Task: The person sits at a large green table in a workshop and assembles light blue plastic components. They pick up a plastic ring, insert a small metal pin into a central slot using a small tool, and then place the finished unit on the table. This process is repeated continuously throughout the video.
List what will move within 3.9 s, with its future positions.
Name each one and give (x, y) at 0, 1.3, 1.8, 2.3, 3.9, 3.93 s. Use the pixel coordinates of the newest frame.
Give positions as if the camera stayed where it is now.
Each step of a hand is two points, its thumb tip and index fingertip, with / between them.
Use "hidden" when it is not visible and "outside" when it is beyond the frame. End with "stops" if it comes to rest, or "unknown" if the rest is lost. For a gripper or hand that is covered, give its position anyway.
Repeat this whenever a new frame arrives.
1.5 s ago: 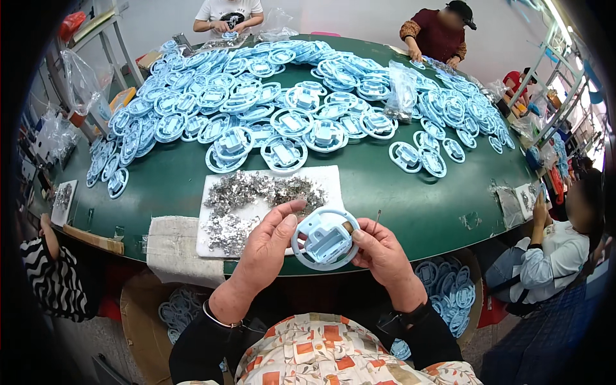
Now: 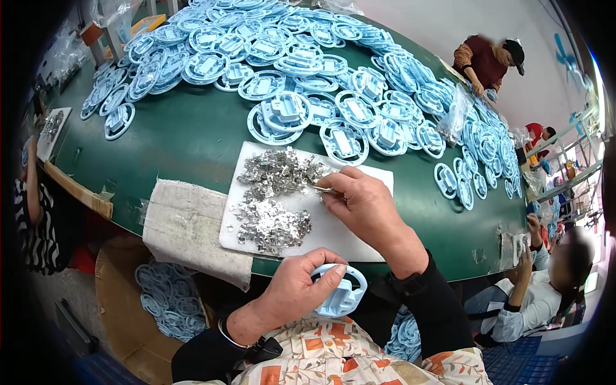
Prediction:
light blue plastic ring: (336, 292) (332, 280) (337, 280) (334, 275) (342, 281) (342, 281)
thin metal pick tool: (324, 190) (365, 229) (377, 220) (390, 210) (400, 264) (399, 266)
small metal contact: hidden (342, 233) (344, 230) (351, 227) (374, 260) (371, 263)
left hand: (341, 271)/(341, 271) (339, 239)/(336, 243) (345, 238)/(337, 246) (345, 232)/(336, 239) (355, 246)/(351, 250) (354, 246)/(350, 250)
right hand: (326, 201)/(321, 191) (352, 236)/(355, 229) (352, 232)/(352, 233) (363, 223)/(358, 231) (378, 263)/(379, 258) (377, 267)/(379, 261)

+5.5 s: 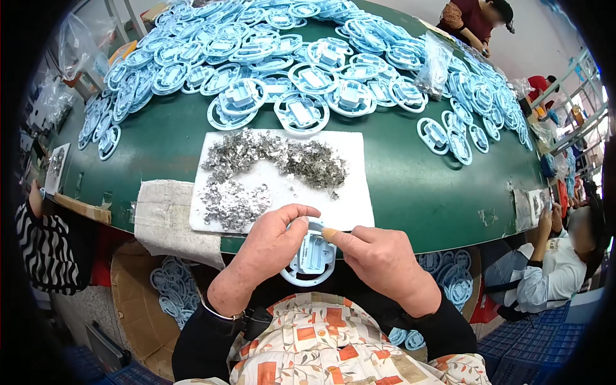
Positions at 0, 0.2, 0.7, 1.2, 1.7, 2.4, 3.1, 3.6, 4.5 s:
light blue plastic ring: (310, 253) (319, 256) (329, 254) (286, 246) (321, 241) (317, 256) (324, 257) (317, 244) (319, 242)
thin metal pick tool: hidden (337, 214) (350, 229) (311, 262) (333, 216) (356, 166) (373, 217) (378, 219) (354, 229)
small metal contact: hidden hidden hidden hidden hidden hidden (338, 216) (351, 220) (337, 225)
left hand: (302, 221)/(315, 219) (307, 223)/(324, 215) (312, 236)/(323, 213) (285, 220)/(320, 215) (302, 230)/(305, 204) (313, 234)/(315, 233) (333, 222)/(332, 221) (312, 218)/(323, 210) (306, 214)/(316, 205)
right hand: (346, 250)/(332, 233) (341, 237)/(333, 225) (352, 237)/(335, 224) (315, 264)/(300, 236) (339, 276)/(338, 255) (360, 174)/(357, 166) (349, 220)/(352, 209) (357, 226)/(361, 223) (345, 233)/(348, 224)

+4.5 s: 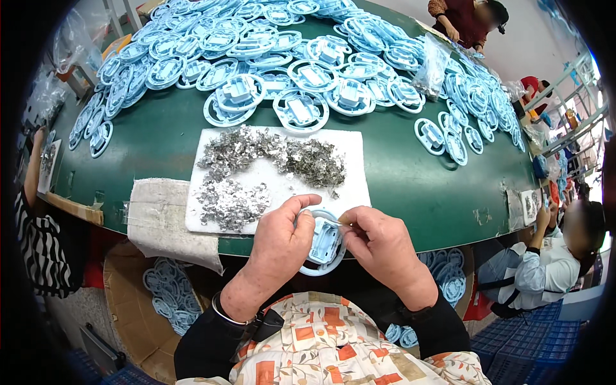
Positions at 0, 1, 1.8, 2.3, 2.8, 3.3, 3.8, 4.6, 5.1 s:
light blue plastic ring: (319, 242) (308, 254) (301, 253) (293, 282) (288, 285) (307, 263) (310, 239) stops
thin metal pick tool: (355, 228) (379, 222) (349, 233) (313, 205) (280, 188) (346, 213) (351, 227) (334, 224) hidden
left hand: (305, 213)/(315, 204) (308, 228)/(329, 221) (294, 229)/(328, 238) (276, 267)/(289, 242) (277, 267)/(290, 244) (293, 243)/(306, 219) (298, 216)/(301, 203) (298, 211)/(301, 202) (298, 209)/(300, 201)
right hand: (345, 232)/(348, 223) (355, 227)/(342, 234) (324, 241)/(332, 230) (308, 214)/(307, 203) (285, 201)/(288, 196) (325, 234)/(324, 232) (329, 230)/(331, 224) (335, 231)/(330, 214) (344, 237)/(324, 219)

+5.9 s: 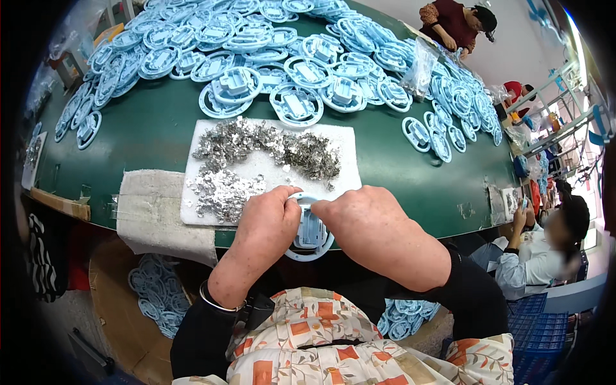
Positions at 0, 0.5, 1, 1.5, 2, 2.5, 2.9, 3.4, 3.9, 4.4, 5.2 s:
light blue plastic ring: (307, 227) (334, 251) (307, 238) (305, 242) (148, 282) hidden hidden hidden hidden hidden hidden
light blue plastic ring: (236, 85) (236, 85) (236, 85) (236, 85) (236, 85) (236, 85) (236, 85) (182, 77) (176, 63) (368, 233) (305, 262)
thin metal pick tool: hidden (349, 209) (365, 213) (355, 203) (397, 193) (393, 186) (389, 190) (368, 178) (383, 192) (398, 207) (277, 180)
left hand: (292, 202)/(294, 195) (313, 227)/(325, 208) (310, 218)/(332, 211) (306, 228)/(339, 218) (134, 268)/(166, 251) (108, 283)/(106, 277) (209, 108)/(200, 86) (201, 71)/(195, 56) (190, 32)/(190, 20) (356, 266)/(396, 224) (300, 237)/(311, 232)
right hand: (340, 224)/(331, 218) (348, 223)/(337, 224) (351, 228)/(347, 225) (339, 224)/(343, 229) (392, 198)/(377, 209) (388, 190)/(375, 200) (383, 195)/(373, 202) (369, 188)/(365, 193) (368, 182)/(359, 185) (387, 216)/(371, 212) (300, 183)/(298, 180)

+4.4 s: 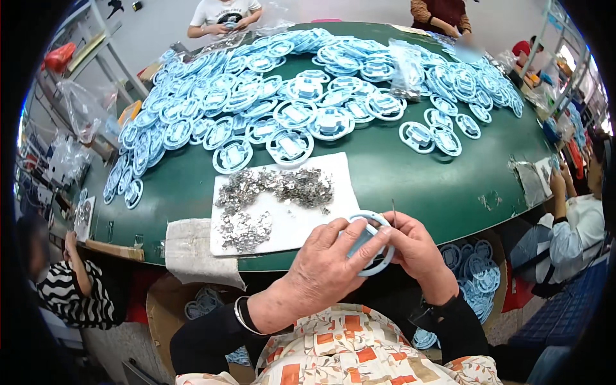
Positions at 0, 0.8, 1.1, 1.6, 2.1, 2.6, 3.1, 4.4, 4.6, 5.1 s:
light blue plastic ring: (366, 244) (315, 275) (311, 264) (301, 255) (317, 260) (316, 240) (322, 240) (328, 236) (332, 238) (327, 236)
thin metal pick tool: (395, 215) (287, 209) (309, 200) (329, 211) (338, 206) (357, 218) (358, 215) (372, 212) (374, 214) (364, 223)
small metal contact: hidden hidden hidden (302, 218) (326, 230) (337, 235) (339, 230) (350, 228) (352, 226) (343, 222)
left hand: (360, 276)/(384, 231) (306, 253)/(318, 249) (301, 228)/(306, 227) (292, 223)/(299, 226) (318, 232)/(323, 232) (294, 222)/(305, 213) (311, 235)/(313, 214) (333, 238)/(327, 217) (333, 240)/(326, 220) (330, 231)/(323, 211)
right hand: (381, 226)/(371, 224) (305, 208)/(303, 207) (318, 204)/(319, 199) (310, 219)/(311, 212) (331, 227)/(333, 228) (345, 237)/(344, 236) (345, 228)/(337, 219) (359, 226)/(354, 225) (359, 226)/(359, 225) (350, 225)/(351, 218)

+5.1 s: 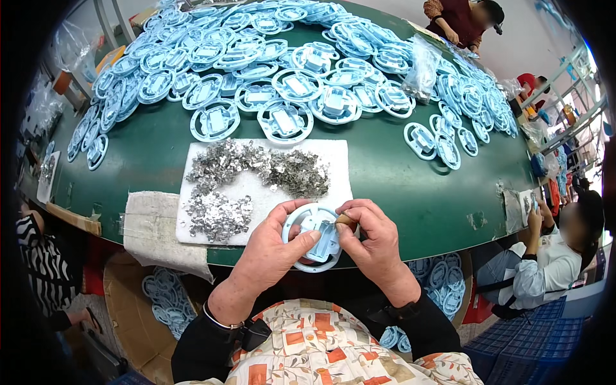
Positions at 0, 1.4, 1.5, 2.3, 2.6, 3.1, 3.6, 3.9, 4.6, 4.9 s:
light blue plastic ring: (314, 237) (315, 237) (314, 237) (324, 254) (332, 268) (292, 248) (320, 241) (342, 268) (299, 281) (299, 287)
thin metal pick tool: (358, 229) hidden hidden (351, 224) (346, 234) (335, 250) (330, 230) (328, 220) (323, 198) (329, 202)
left hand: (320, 233)/(311, 207) (320, 229)/(310, 207) (320, 229)/(311, 208) (324, 250)/(318, 219) (320, 256)/(330, 224) (292, 232)/(320, 223) (301, 229)/(312, 212) (322, 267)/(318, 232) (297, 259)/(306, 256) (304, 267)/(307, 269)
right hand: (341, 228)/(344, 221) (361, 239)/(336, 215) (361, 239)/(336, 215) (352, 238)/(339, 236) (351, 245)/(342, 242) (333, 260)/(321, 234) (336, 273)/(331, 246) (367, 261)/(362, 260) (329, 211)/(330, 203) (333, 213)/(331, 202)

